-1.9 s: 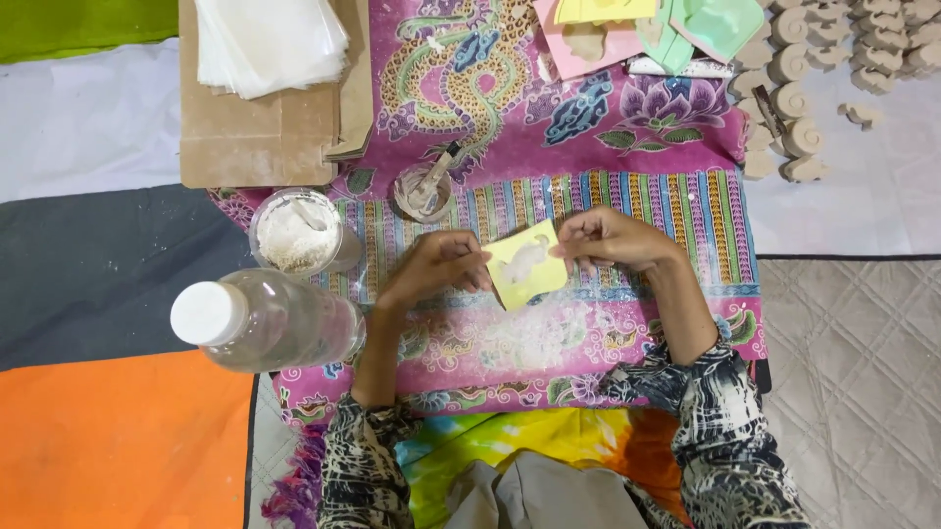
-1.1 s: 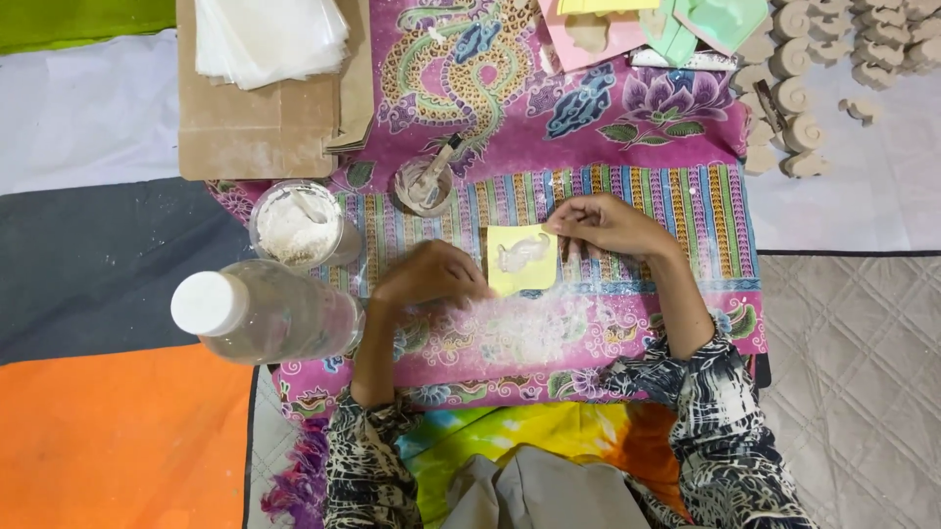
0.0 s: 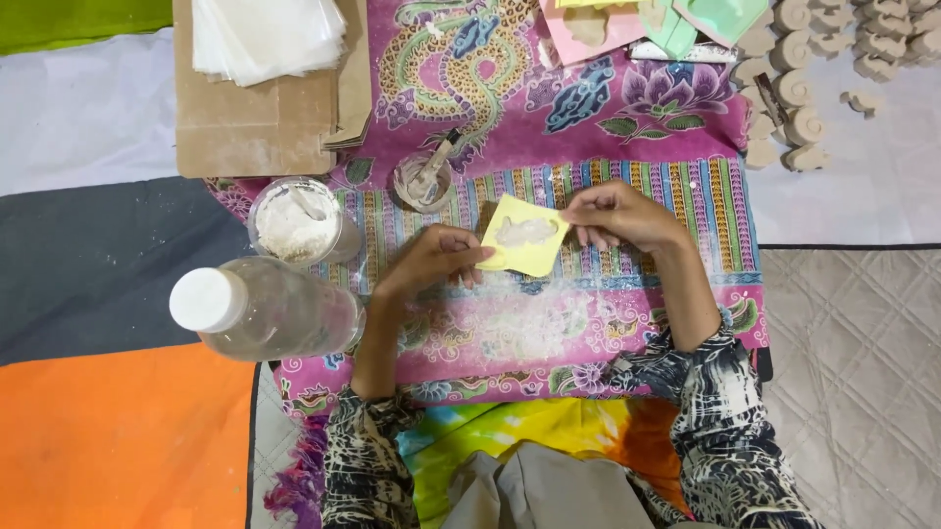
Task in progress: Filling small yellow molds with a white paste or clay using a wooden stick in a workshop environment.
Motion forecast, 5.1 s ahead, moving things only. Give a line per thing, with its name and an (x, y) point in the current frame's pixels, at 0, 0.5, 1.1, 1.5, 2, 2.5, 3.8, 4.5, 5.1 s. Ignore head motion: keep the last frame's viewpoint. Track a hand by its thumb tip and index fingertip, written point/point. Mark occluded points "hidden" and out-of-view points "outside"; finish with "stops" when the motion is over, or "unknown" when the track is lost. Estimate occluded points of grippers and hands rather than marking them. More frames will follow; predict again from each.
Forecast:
right hand: (575, 215)/(564, 223) (574, 223)/(566, 231) (573, 224)/(568, 230) (578, 221)/(571, 227) (576, 224)/(570, 231) (586, 222)/(574, 227) (578, 220)/(572, 229) (578, 215)/(571, 222) (555, 218)/(547, 220)

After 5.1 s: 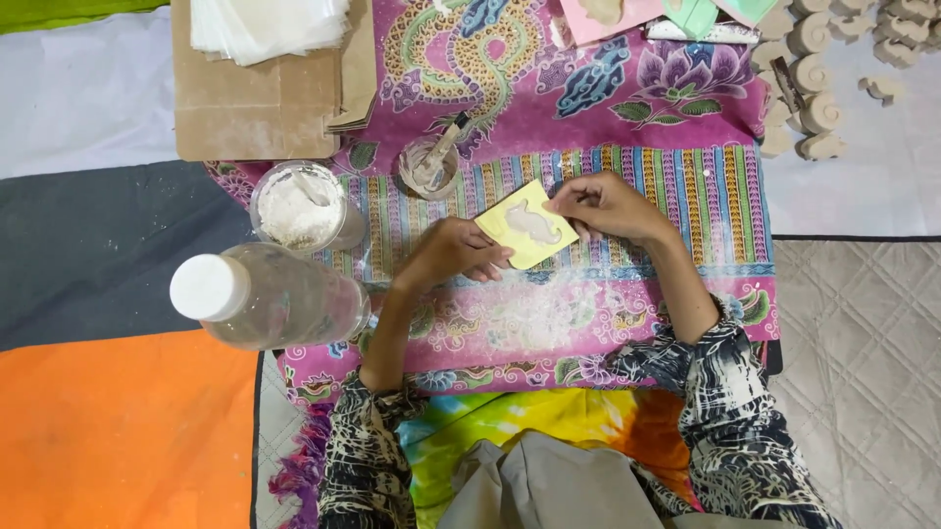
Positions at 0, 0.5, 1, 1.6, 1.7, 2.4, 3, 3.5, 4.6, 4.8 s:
right hand: (561, 209)/(552, 211) (565, 222)/(558, 227) (571, 228)/(561, 230) (575, 226)/(564, 227) (566, 225)/(556, 228) (565, 226)/(556, 230) (565, 227)/(557, 235) (563, 224)/(557, 232) (565, 223)/(559, 230) (573, 213)/(564, 217)

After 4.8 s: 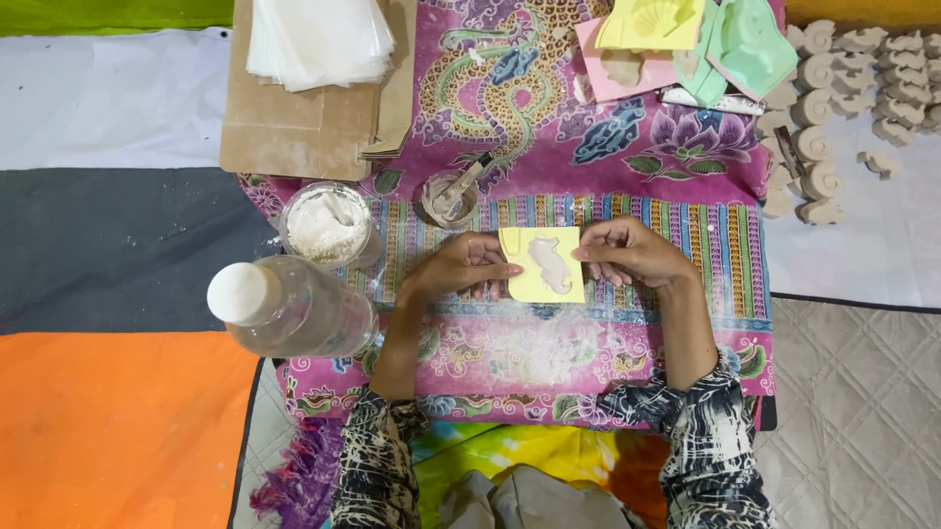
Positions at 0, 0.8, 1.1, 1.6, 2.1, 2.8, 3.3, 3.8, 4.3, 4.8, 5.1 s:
right hand: (585, 254)/(576, 257) (590, 254)/(581, 257) (584, 256)/(573, 259) (585, 257)/(577, 262) (585, 255)/(575, 262) (583, 265)/(573, 272) (584, 261)/(572, 263) (576, 265)/(565, 269) (569, 264)/(561, 269) (565, 250)/(559, 254) (569, 259)/(560, 263)

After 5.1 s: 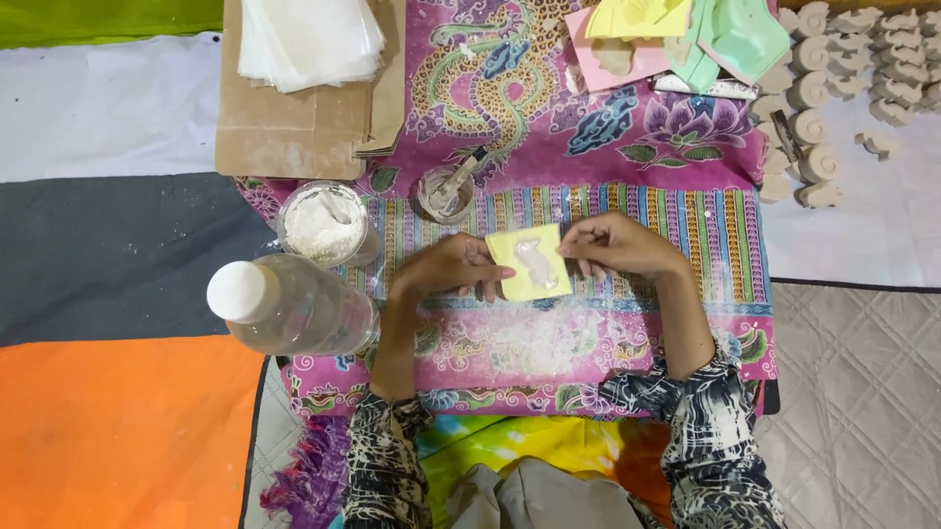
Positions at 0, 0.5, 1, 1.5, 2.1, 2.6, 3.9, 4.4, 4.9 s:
left hand: (502, 273)/(502, 269) (500, 272)/(502, 271) (500, 265)/(504, 263) (502, 272)/(505, 269) (502, 274)/(505, 267) (503, 274)/(506, 269) (498, 271)/(499, 268) (497, 277)/(501, 276) (495, 299)/(498, 288)
right hand: (568, 248)/(559, 253) (571, 245)/(564, 252) (570, 245)/(569, 257) (567, 249)/(562, 256) (577, 254)/(571, 261) (577, 262)/(570, 270) (591, 266)/(567, 241) (587, 263)/(565, 234) (584, 273)/(563, 251)

